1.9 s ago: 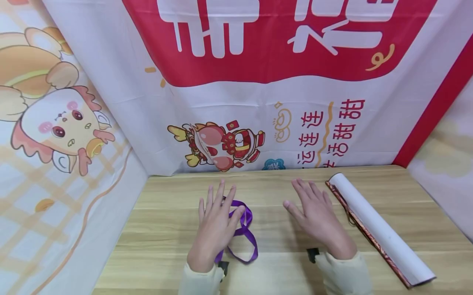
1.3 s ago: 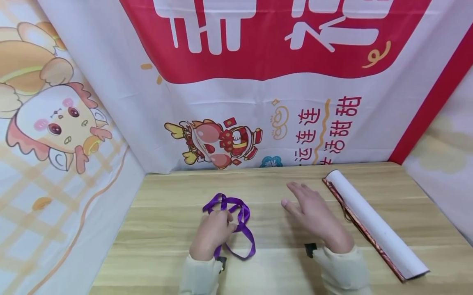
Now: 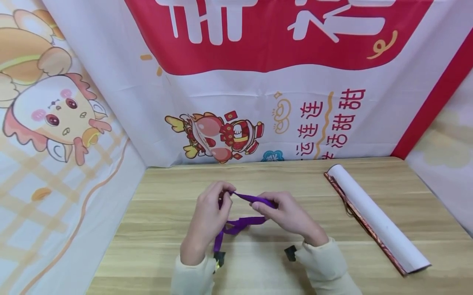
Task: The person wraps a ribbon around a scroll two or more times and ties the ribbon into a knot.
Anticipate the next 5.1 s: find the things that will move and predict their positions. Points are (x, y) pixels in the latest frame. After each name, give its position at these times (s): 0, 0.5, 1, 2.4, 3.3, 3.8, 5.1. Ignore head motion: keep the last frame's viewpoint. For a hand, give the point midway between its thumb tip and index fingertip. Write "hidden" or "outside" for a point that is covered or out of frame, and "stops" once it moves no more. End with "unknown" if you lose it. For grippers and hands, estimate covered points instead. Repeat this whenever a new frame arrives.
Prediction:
purple ribbon: (248, 198) (246, 194) (245, 194) (250, 209) (259, 203) (260, 207) (241, 213)
left hand: (229, 191) (232, 192) (222, 193) (240, 205) (232, 205) (226, 208) (200, 209)
right hand: (249, 207) (259, 197) (275, 190) (254, 209) (285, 202) (287, 203) (275, 212)

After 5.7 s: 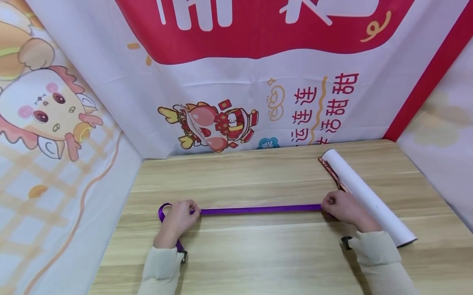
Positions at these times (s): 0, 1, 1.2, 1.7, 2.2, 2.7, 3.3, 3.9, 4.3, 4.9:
purple ribbon: (255, 211) (257, 212) (256, 212) (255, 213) (256, 213) (255, 212) (252, 213) (253, 214) (255, 213) (239, 217)
white scroll with red edge: (365, 196) (358, 197) (358, 197) (365, 191) (367, 191) (367, 192) (369, 190) (381, 181) (334, 187) (255, 217)
left hand: (195, 211) (196, 215) (196, 216) (195, 216) (196, 215) (196, 215) (197, 215) (199, 215) (202, 215) (204, 215)
right hand: (319, 206) (364, 199) (363, 203) (372, 194) (371, 200) (367, 192) (370, 200) (377, 188) (330, 189) (251, 214)

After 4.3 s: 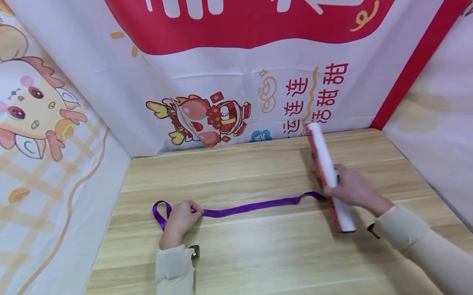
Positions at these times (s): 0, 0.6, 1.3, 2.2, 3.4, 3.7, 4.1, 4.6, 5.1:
purple ribbon: (251, 206) (236, 211) (232, 212) (252, 208) stops
white scroll with red edge: (328, 176) (252, 210) (245, 214) (240, 215) stops
left hand: (198, 212) (200, 212) (201, 212) (202, 211) (194, 215) (172, 225) (138, 233) (114, 251) (190, 210)
right hand: (324, 179) (248, 207) (240, 210) (263, 203) (295, 194) (296, 193) (296, 192) (298, 199) (299, 218)

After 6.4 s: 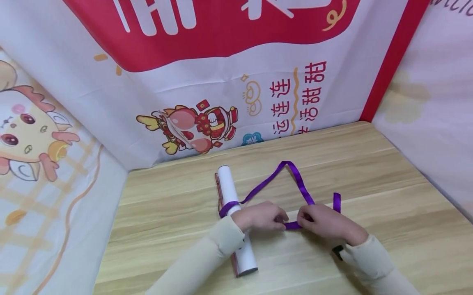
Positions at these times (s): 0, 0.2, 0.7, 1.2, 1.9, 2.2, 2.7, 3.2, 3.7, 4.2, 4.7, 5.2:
purple ribbon: (242, 202) (243, 203) (241, 204) (238, 205) (235, 205) stops
left hand: (283, 223) (283, 229) (274, 223) (255, 185) (157, 169) (142, 197) (199, 205) (211, 208) (214, 201) (221, 201) stops
right hand: (294, 223) (292, 221) (302, 198) (302, 199) (301, 200) (301, 200) (300, 200) (266, 193) (240, 198) (235, 203) stops

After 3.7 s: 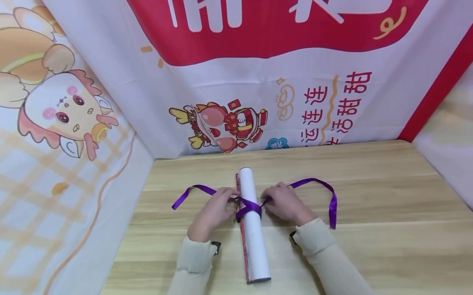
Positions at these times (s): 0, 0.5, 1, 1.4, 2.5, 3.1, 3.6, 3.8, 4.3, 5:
left hand: (234, 201) (241, 203) (241, 204) (242, 202) (234, 201) (233, 197) (221, 205) (206, 203) (221, 206) (221, 218)

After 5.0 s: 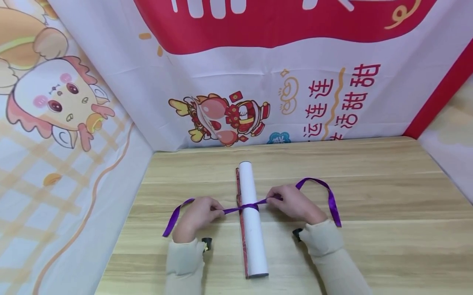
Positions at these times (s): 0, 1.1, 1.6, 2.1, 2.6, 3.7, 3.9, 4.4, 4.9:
purple ribbon: (250, 206) (249, 210) (268, 209) (269, 209) stops
white scroll with red edge: (251, 217) (247, 219) (270, 218) stops
left hand: (221, 214) (216, 219) (237, 217) (249, 214) (240, 221) (268, 196) (269, 188) (265, 183) (262, 183)
right hand: (263, 201) (277, 200) (297, 198) (286, 197) (276, 206) stops

